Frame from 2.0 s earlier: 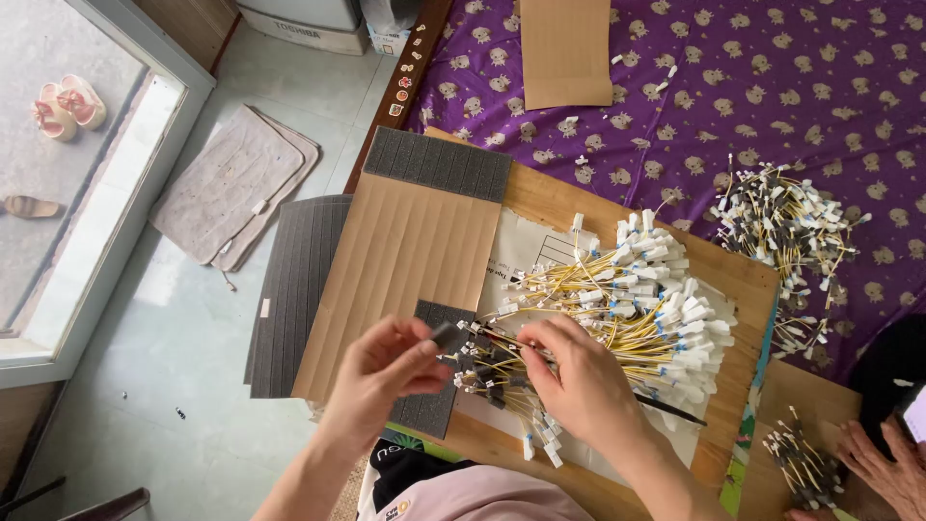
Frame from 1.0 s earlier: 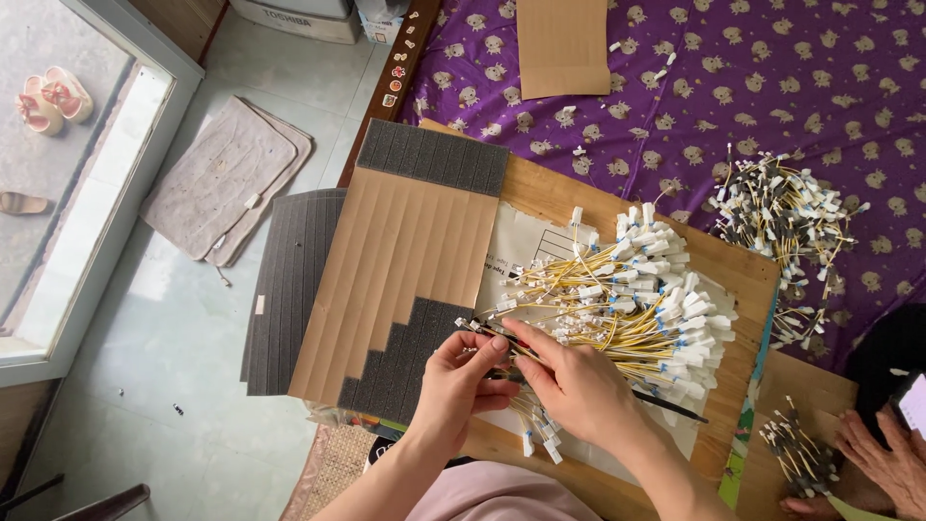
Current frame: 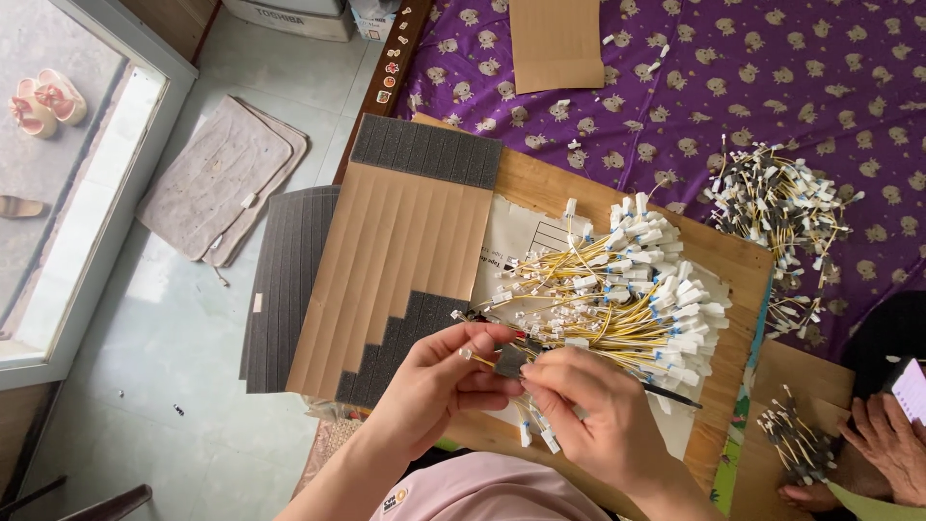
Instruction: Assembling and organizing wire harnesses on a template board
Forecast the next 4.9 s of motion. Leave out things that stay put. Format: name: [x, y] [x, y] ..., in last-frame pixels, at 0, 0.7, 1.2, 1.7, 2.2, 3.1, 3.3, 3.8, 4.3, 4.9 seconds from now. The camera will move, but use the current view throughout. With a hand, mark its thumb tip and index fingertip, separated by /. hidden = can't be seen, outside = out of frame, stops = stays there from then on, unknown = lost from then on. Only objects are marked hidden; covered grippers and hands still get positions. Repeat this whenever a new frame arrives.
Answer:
small gray foam pad: [509, 362] [518, 381] hidden hidden hidden hidden hidden hidden hidden hidden
small gray foam pad: hidden hidden hidden hidden hidden [453, 320] [488, 346] [498, 337] [506, 326] [520, 354]
yellow wire with white connectors: hidden hidden hidden hidden hidden [498, 323] [509, 329] [515, 333] [523, 325] [534, 356]
left hand: [488, 338]/[511, 338] [519, 398]/[525, 335] [503, 373]/[514, 367] [409, 323]/[418, 293] [411, 327]/[416, 308] [451, 328]/[445, 303] [478, 355]/[471, 353] [490, 342]/[483, 343] [479, 346]/[491, 379] [522, 368]/[523, 336]
right hand: [533, 383]/[524, 378] [538, 392]/[538, 412] [587, 297]/[593, 323] [604, 278]/[575, 266] [609, 259]/[592, 276] [513, 335]/[499, 338] [520, 339]/[505, 316] [521, 340]/[507, 319] [529, 330]/[528, 325] [546, 365]/[539, 366]

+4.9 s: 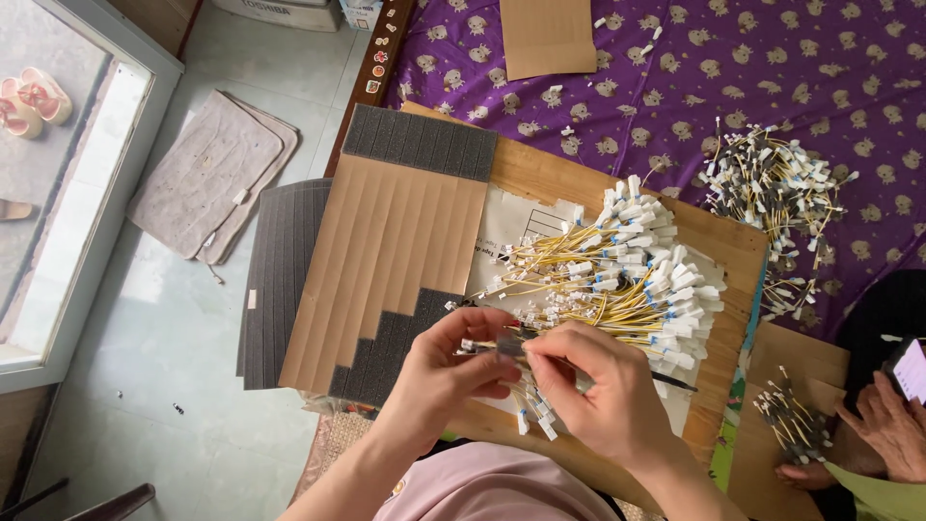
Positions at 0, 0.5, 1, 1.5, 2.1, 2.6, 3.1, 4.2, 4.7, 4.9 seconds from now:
yellow wire with white connectors: [524, 347] [534, 361] [511, 362] hidden hidden hidden hidden hidden hidden hidden
small gray foam pad: hidden hidden hidden hidden hidden [424, 315] [411, 303] [495, 334] [497, 335] [487, 328]
yellow wire with white connectors: hidden hidden hidden [542, 282] [505, 326] [503, 326] [508, 323] [509, 326] [511, 329] [504, 320]
yellow wire with white connectors: hidden hidden hidden hidden [552, 319] [545, 319] [539, 319] hidden hidden [540, 340]
left hand: [512, 359]/[513, 327] [515, 385]/[505, 304] [489, 362]/[495, 355] [407, 324]/[411, 290] [421, 328]/[405, 317] [422, 328]/[424, 303] [422, 311]/[406, 303] [487, 334]/[479, 337] [489, 327]/[479, 333] [460, 339]/[501, 358]
right hand: [535, 356]/[528, 357] [536, 363]/[542, 386] [552, 289]/[538, 279] [556, 267]/[542, 266] [520, 342]/[509, 338] [504, 328]/[499, 324] [516, 331]/[504, 328] [513, 333]/[503, 322] [515, 336]/[510, 329] [509, 328]/[510, 335]

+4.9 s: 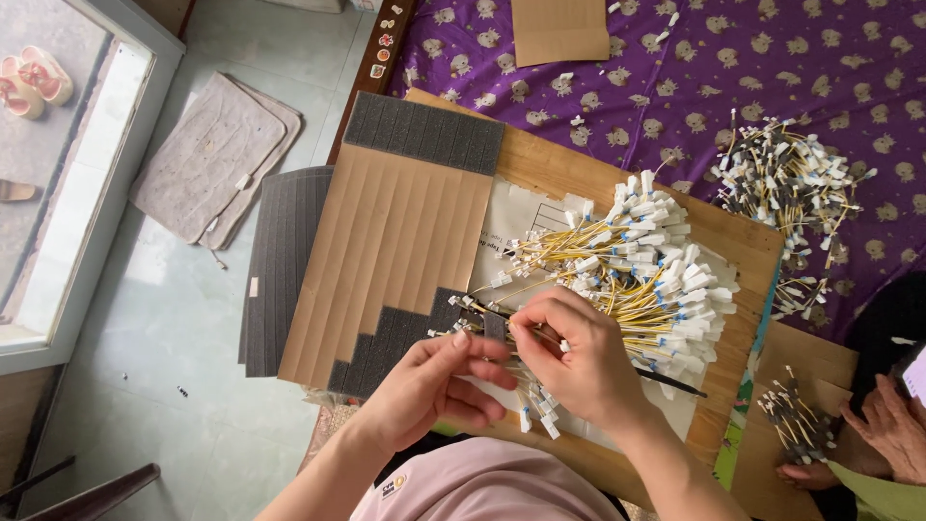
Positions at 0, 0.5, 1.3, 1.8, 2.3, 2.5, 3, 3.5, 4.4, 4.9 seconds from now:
small gray foam pad: [495, 326] [503, 359] [498, 347] [503, 359] hidden hidden hidden hidden hidden hidden
yellow wire with white connectors: [512, 318] [520, 349] [515, 354] [521, 361] [516, 357] hidden hidden hidden hidden hidden
yellow wire with white connectors: [548, 340] [560, 360] [573, 386] [564, 374] [567, 346] [546, 337] [497, 316] [508, 319] stops
left hand: [466, 336]/[507, 356] [499, 359]/[515, 341] [466, 312]/[498, 306] [495, 379]/[502, 316] [493, 355]/[500, 334] [516, 391]/[504, 344] [460, 298]/[460, 298] [441, 290]/[449, 281] [430, 328]/[430, 312] [431, 321]/[416, 286]
right hand: [517, 327]/[518, 334] [527, 348]/[527, 352] [526, 360]/[522, 363] [525, 362]/[531, 370] [549, 334]/[544, 298] [527, 366]/[509, 307] [503, 327]/[493, 304] [512, 330]/[505, 314] [510, 330]/[507, 319] [518, 341]/[507, 325]

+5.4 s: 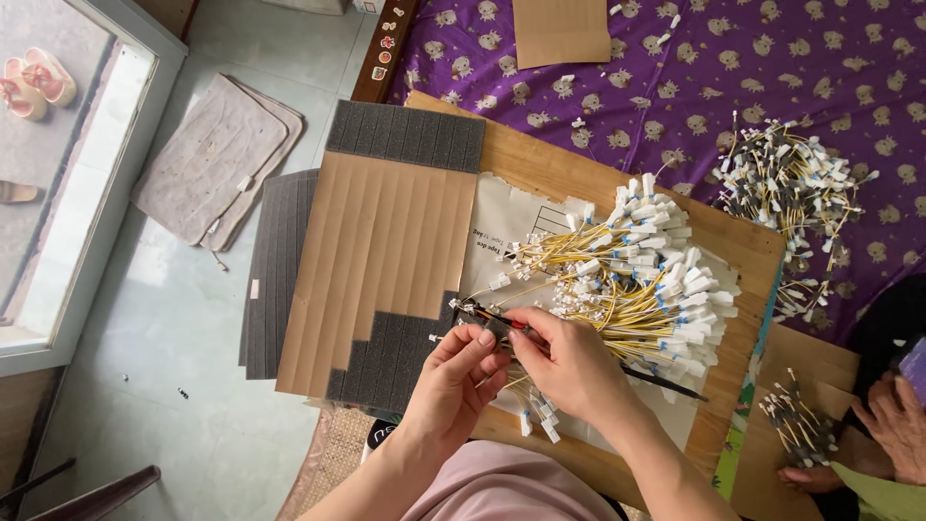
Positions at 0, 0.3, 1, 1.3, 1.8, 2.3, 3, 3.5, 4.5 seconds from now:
small gray foam pad: [496, 330] [503, 334] [500, 338] [504, 344] [509, 348] hidden hidden hidden hidden
yellow wire with white connectors: [511, 323] [514, 328] [518, 342] [521, 348] [526, 348] [522, 359] hidden hidden hidden
yellow wire with white connectors: hidden hidden hidden hidden hidden hidden hidden [546, 278] [513, 319]
small bunch of yellow wires: hidden hidden hidden hidden hidden hidden hidden [607, 276] [548, 325]
left hand: [489, 338]/[481, 340] [495, 329]/[485, 335] [462, 307]/[520, 327] [509, 354]/[506, 308] [497, 370]/[500, 292] [512, 366]/[516, 356] [432, 313]/[445, 303] [410, 316]/[419, 284] [424, 303]/[402, 290]
right hand: [513, 336]/[506, 321] [515, 338]/[504, 320] [531, 352]/[529, 353] [530, 358]/[524, 356] [529, 352]/[533, 364] [545, 344]/[545, 356] [555, 258]/[552, 252] [558, 299]/[554, 305] [513, 323]/[520, 324]

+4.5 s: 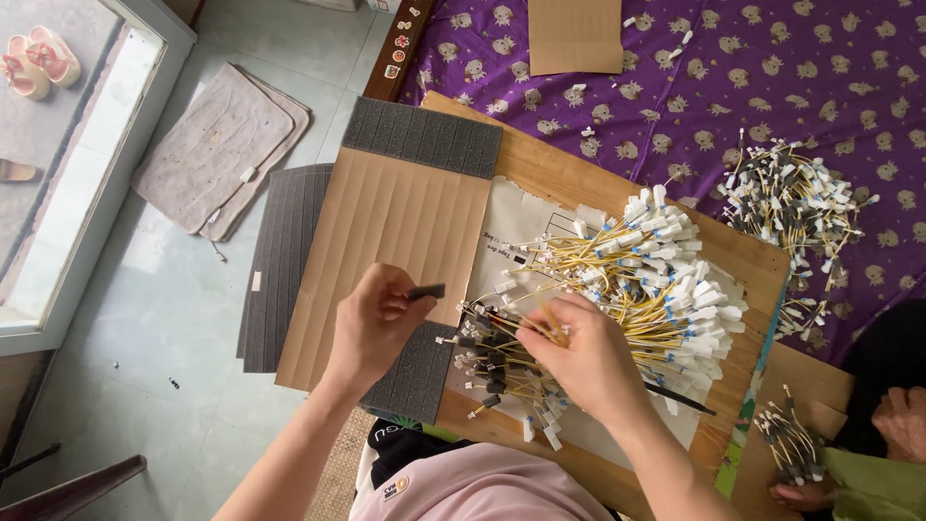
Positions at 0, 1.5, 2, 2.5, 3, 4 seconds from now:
small gray foam pad: [427, 292] [508, 333] [513, 333] [521, 333] [523, 341] [516, 358]
yellow wire with white connectors: [521, 324] [520, 329] [522, 329] [536, 352] [538, 355] [533, 361]
small bunch of yellow wires: [556, 331] [560, 330] [566, 341] [607, 355] [610, 352] [601, 363]
left hand: [431, 304]/[410, 290] [501, 342]/[492, 347] [503, 329]/[497, 338] [474, 312]/[521, 333] [518, 370]/[538, 346] [532, 370]/[523, 321]
right hand: [520, 327]/[527, 329] [527, 341]/[522, 334] [531, 344]/[529, 334] [548, 362]/[557, 370] [549, 355]/[558, 366] [538, 367]/[538, 369]

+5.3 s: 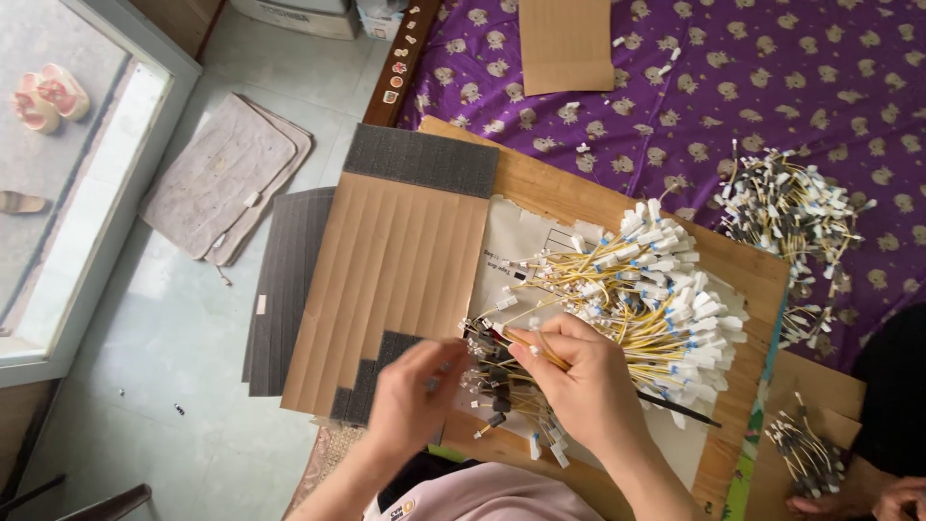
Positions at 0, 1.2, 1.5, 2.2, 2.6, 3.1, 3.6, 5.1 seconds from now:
small gray foam pad: hidden [504, 350] [508, 345] [509, 350] [499, 326] [512, 359] [514, 355] [515, 377]
yellow wire with white connectors: [506, 339] [515, 341] [520, 340] [520, 342] [523, 333] [530, 372] [528, 377] [532, 380]
small bunch of yellow wires: [550, 353] [554, 341] [557, 339] [554, 342] [565, 335] [573, 356] stops
left hand: [466, 361]/[468, 355] [499, 365]/[489, 363] [505, 363]/[494, 365] [503, 356]/[493, 362] [489, 356]/[492, 351] [486, 340]/[520, 354] [524, 392]/[525, 359] [504, 396]/[513, 327]
right hand: [514, 347]/[511, 359] [518, 348]/[509, 337] [522, 350]/[512, 336] [521, 351]/[510, 337] [534, 345]/[533, 347] [540, 379]/[543, 385] [534, 382]/[536, 388] [535, 384]/[538, 393]

